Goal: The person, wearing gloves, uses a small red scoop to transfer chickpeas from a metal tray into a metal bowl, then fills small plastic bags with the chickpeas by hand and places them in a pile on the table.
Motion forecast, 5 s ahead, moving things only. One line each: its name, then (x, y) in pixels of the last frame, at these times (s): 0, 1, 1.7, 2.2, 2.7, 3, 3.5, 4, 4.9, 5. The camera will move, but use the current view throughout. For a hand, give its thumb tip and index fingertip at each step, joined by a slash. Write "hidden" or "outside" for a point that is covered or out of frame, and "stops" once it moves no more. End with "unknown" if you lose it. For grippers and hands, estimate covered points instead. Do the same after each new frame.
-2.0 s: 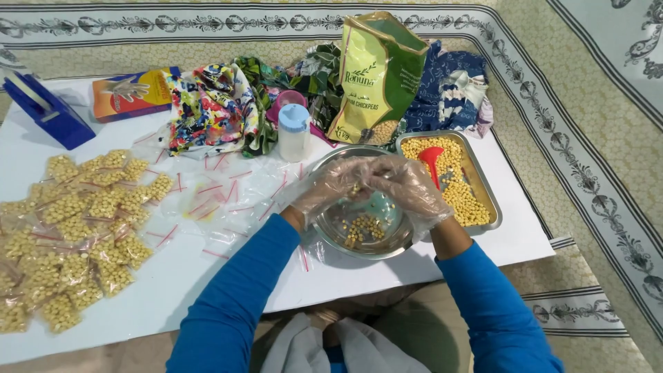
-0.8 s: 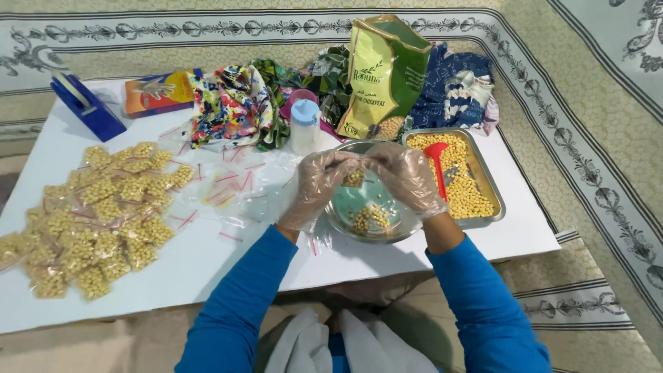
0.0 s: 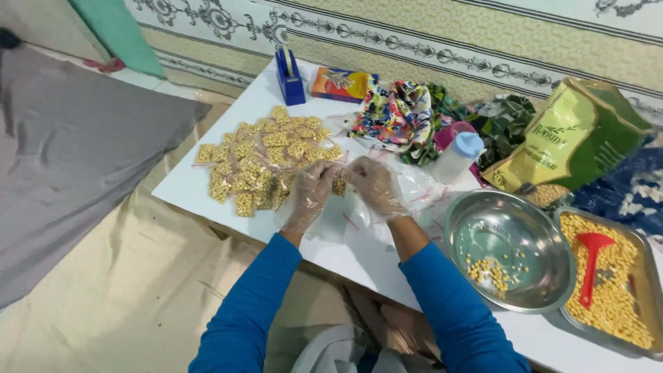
small red scoop: (593, 256) (593, 256) (593, 256) (593, 256) (593, 256) (579, 246) (623, 251) (621, 247) (629, 291) (632, 290)
left hand: (338, 168)/(338, 172) (288, 141)/(283, 125) (298, 129)/(296, 117) (432, 158)/(434, 145) (559, 236)/(578, 227) (571, 255)/(584, 240) (579, 244)/(574, 229) (585, 239)/(612, 228) (625, 263)/(622, 255) (627, 259)/(623, 255)
right hand: (347, 174)/(349, 171) (289, 138)/(288, 125) (329, 146)/(324, 120) (442, 172)/(451, 147) (606, 256)/(592, 240) (594, 278)/(576, 259) (652, 249)/(658, 241) (662, 249)/(658, 244) outside outside

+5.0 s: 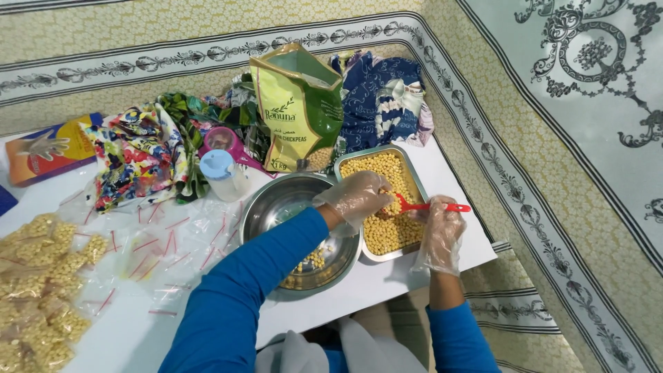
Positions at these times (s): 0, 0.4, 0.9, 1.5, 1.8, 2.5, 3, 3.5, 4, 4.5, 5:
small red scoop: (411, 206) (394, 196) (321, 212) (411, 209) (411, 224) (420, 215) (390, 203) (329, 215) (402, 192) (405, 224) (419, 213)
left hand: (390, 196)/(390, 188) (362, 193)/(369, 178) (287, 209)/(292, 199) (401, 223)/(408, 209) (411, 226)/(415, 211) (397, 206)/(394, 195) (358, 196)/(368, 184) (296, 207)/(304, 196) (375, 192)/(380, 178) (398, 209)/(399, 200) (391, 205)/(393, 198)
right hand: (431, 199)/(424, 200) (416, 188)/(406, 190) (332, 235)/(327, 228) (409, 222)/(409, 221) (420, 225)/(418, 227) (442, 208)/(433, 210) (420, 195)/(409, 200) (343, 229)/(337, 225) (412, 216)/(412, 199) (417, 222)/(410, 223) (442, 207)/(434, 209)

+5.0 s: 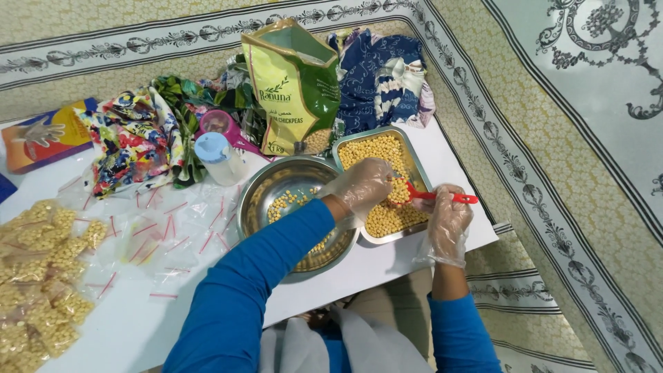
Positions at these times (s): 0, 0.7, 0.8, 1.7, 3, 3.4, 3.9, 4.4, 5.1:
small red scoop: (418, 195) (337, 193) (303, 202) (408, 194) (398, 186) (294, 204) (363, 177) (393, 192) (409, 201)
left hand: (390, 187)/(393, 180) (318, 187)/(326, 171) (297, 197)/(304, 183) (397, 201)/(399, 198) (368, 170)/(378, 167) (294, 190)/(302, 181) (341, 174)/(349, 162) (377, 196)/(370, 196) (376, 189)/(379, 184)
right hand: (442, 187)/(434, 190) (372, 196)/(364, 194) (332, 217)/(327, 213) (413, 199)/(412, 198) (435, 174)/(424, 181) (320, 222)/(318, 218) (396, 176)/(391, 174) (406, 194)/(401, 193) (438, 187)/(429, 193)

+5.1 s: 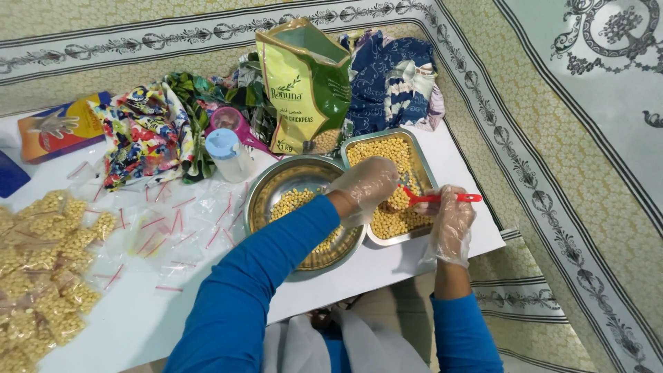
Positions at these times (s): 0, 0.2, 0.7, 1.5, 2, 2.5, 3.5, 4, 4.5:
small red scoop: (417, 199) (419, 195) (344, 188) (368, 175) (363, 182) stops
plastic bottle with blue lid: (229, 155) (229, 155) (229, 155) (229, 155) (229, 155) (221, 150) (275, 154) (272, 172) (286, 189)
left hand: (383, 188)/(386, 183) (399, 173)/(402, 174) (324, 182)/(331, 170) (248, 192)/(247, 180) (203, 177)/(191, 154) (242, 156)/(210, 131) (266, 188)/(260, 147) (262, 169)/(252, 144) (292, 207)/(283, 175)
right hand: (446, 187)/(437, 193) (450, 183)/(439, 188) (360, 198)/(353, 197) (366, 193)/(362, 180) (348, 152)/(332, 140) (230, 170)/(227, 142) (259, 144)/(280, 110) (251, 177)/(266, 137) (259, 202)/(263, 163)

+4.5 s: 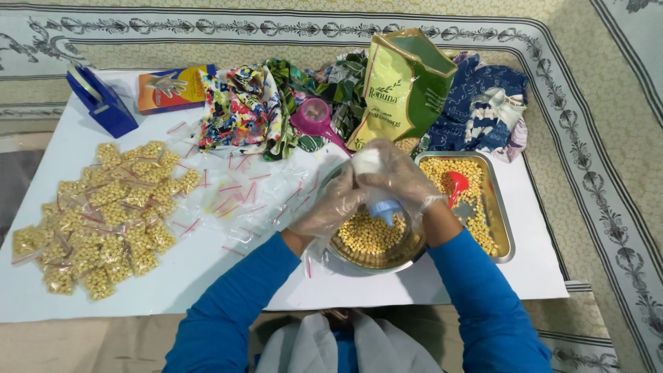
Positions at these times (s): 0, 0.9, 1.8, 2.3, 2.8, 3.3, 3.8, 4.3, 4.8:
plastic bottle with blue lid: (375, 183) (316, 135) (323, 140) stops
batch of loose chickpeas: (371, 232) (371, 232) (366, 224) (369, 217) (368, 224) (369, 230) (369, 220) (372, 230) (369, 227)
left hand: (377, 202)/(371, 170) (331, 137)/(317, 116) (365, 230)/(355, 203) (365, 237)/(366, 229) (357, 201)/(363, 192) (360, 256)/(353, 210) (365, 203)/(369, 203) (367, 194)/(366, 197) (353, 251)/(351, 206)
right hand: (349, 190)/(357, 154) (328, 126)/(322, 135) (359, 242)/(359, 196) (369, 248)/(367, 208) (372, 206)/(372, 195) (375, 252)/(365, 200) (365, 206)/(361, 213) (366, 212)/(364, 202) (378, 259)/(377, 203)

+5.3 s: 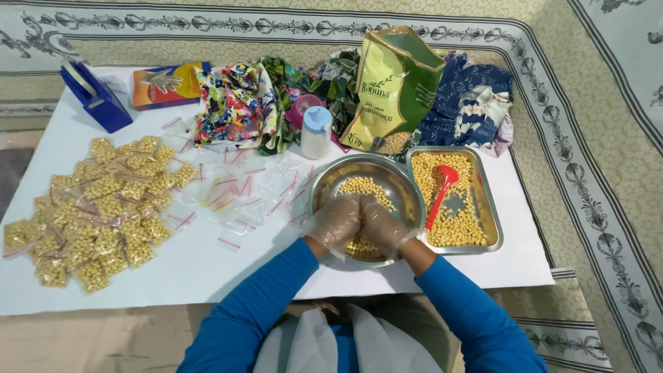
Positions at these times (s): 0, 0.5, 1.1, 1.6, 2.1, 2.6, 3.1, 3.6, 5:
left hand: (340, 206)/(336, 203) (365, 193)/(353, 179) (356, 216)/(347, 202) (353, 217)/(346, 206) (354, 201)/(361, 193) (349, 202)/(354, 192) (354, 227)/(348, 198) (362, 215)/(358, 208) (353, 192)/(357, 184)
right hand: (353, 229)/(355, 198) (365, 195)/(367, 191) (357, 240)/(358, 187) (371, 207)/(375, 195) (353, 219)/(351, 210) (360, 193)/(362, 182) (367, 234)/(359, 188) (352, 221)/(360, 214) (362, 239)/(359, 194)

